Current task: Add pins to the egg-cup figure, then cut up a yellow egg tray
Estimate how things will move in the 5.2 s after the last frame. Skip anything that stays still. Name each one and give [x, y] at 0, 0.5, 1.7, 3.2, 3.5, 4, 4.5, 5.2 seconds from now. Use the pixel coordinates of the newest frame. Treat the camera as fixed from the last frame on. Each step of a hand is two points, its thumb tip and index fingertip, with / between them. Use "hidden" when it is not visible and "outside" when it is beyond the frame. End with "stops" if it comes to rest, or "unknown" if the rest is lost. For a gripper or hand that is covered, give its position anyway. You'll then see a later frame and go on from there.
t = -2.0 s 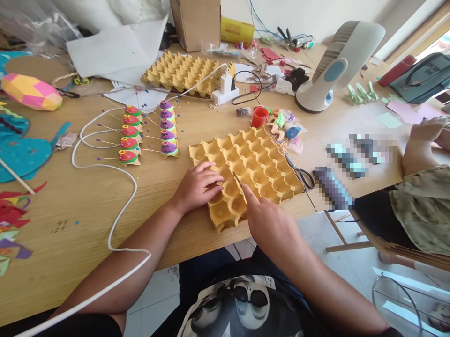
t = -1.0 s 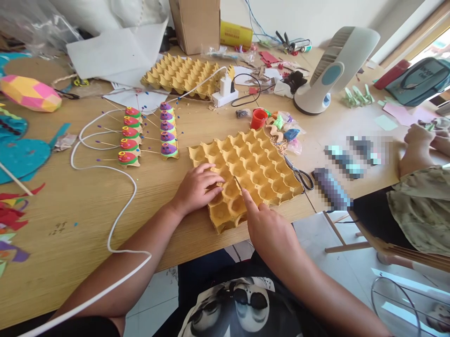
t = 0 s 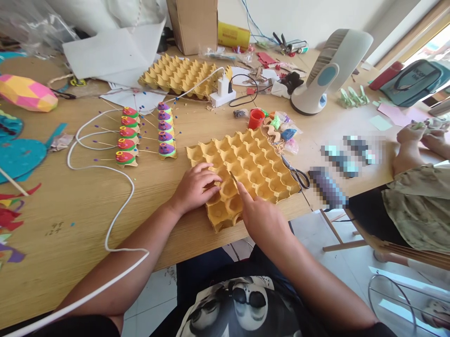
small knife with dark handle: [236, 181] [233, 177] [245, 187] [231, 174] [232, 174] [232, 175] [234, 178] [237, 185]
right hand: [248, 208]/[240, 183] [247, 205]/[238, 180] [258, 212]/[250, 187] [241, 203]/[238, 177] [241, 199]/[239, 174] [242, 199]/[239, 176] [248, 207]/[239, 180] [255, 216]/[243, 187]

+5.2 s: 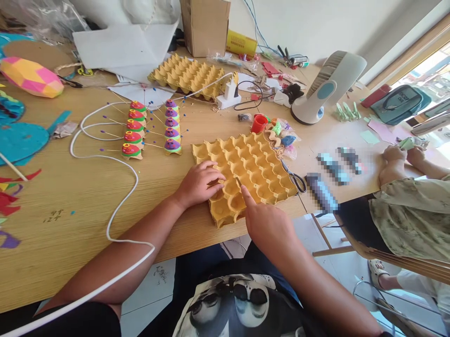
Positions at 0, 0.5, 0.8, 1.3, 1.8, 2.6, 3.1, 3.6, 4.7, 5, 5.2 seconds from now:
right hand: [255, 214]/[245, 186] [255, 208]/[248, 180] [249, 206]/[245, 180] [252, 212]/[243, 185] [255, 212]/[245, 185] [250, 206]/[245, 181] [250, 207]/[245, 182] [252, 208]/[243, 182] [259, 215]/[245, 186] [260, 213]/[246, 185] [257, 206]/[250, 181]

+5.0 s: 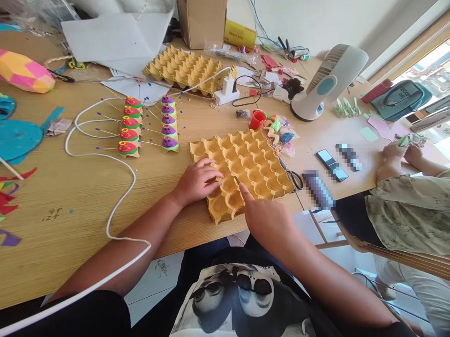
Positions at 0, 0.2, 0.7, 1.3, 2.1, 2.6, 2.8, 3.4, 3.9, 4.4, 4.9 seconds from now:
small knife with dark handle: [238, 183] [242, 182] [237, 179] stops
right hand: [257, 211]/[243, 183] [253, 204]/[247, 179] [248, 205]/[242, 179] [254, 209]/[241, 181] [247, 202]/[242, 177] [246, 203]/[241, 179] stops

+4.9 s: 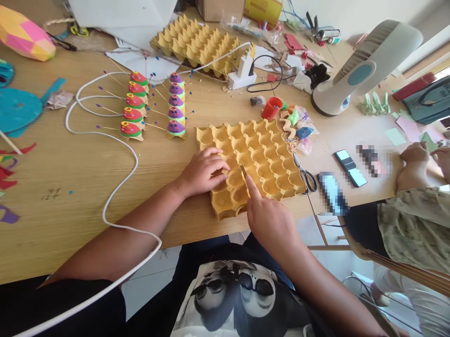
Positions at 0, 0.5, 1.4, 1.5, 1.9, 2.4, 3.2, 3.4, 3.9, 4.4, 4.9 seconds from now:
small knife with dark handle: [245, 173] [245, 171] [242, 167] [244, 170] [243, 170] [242, 165] [244, 172] [249, 173] [242, 166] [244, 170] [241, 163]
right hand: [252, 203]/[250, 176] [253, 202]/[251, 175] [249, 197]/[247, 170] [251, 199]/[248, 173] [253, 199]/[248, 172] [249, 191]/[248, 168] [253, 200]/[250, 175] [255, 198]/[254, 170] [250, 194]/[249, 169] [250, 195]/[248, 169] [249, 189]/[248, 166]

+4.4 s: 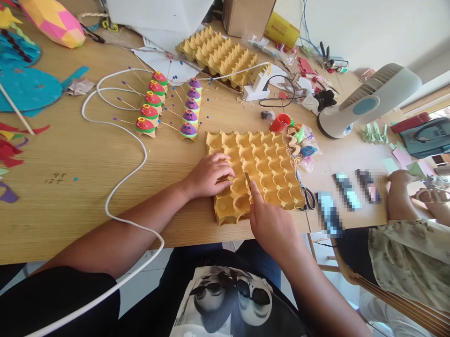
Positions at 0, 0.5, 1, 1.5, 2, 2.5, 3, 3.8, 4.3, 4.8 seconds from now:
small knife with dark handle: [248, 180] [246, 172] [248, 177] [249, 181] [250, 183] [256, 188] [252, 187] [253, 181] [251, 181] [259, 193]
right hand: [252, 205]/[252, 179] [251, 199]/[252, 176] [251, 202]/[253, 179] [253, 208]/[254, 182] [258, 211]/[256, 185] [260, 209]/[260, 183] [259, 209]/[257, 186] [266, 192]/[254, 178] [263, 197]/[254, 178] [267, 212]/[259, 188]

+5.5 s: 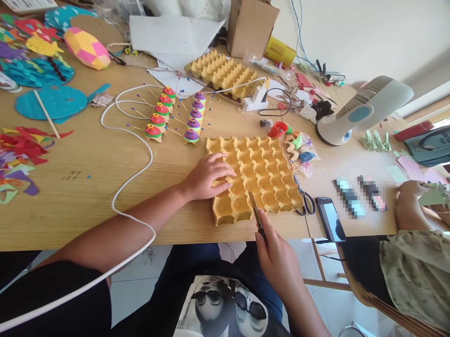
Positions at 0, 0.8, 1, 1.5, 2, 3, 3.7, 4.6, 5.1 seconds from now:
small knife with dark handle: [257, 214] [257, 217] [256, 217] [257, 211] [251, 207] [247, 198] stops
left hand: [230, 184]/[235, 178] [235, 205]/[232, 202] [234, 201]/[232, 200] [235, 199]/[232, 198] [236, 199]/[229, 199] stops
right hand: [261, 234]/[260, 209] [259, 237]/[258, 212] [258, 236]/[258, 212] [259, 232]/[260, 207] [255, 231]/[255, 205] stops

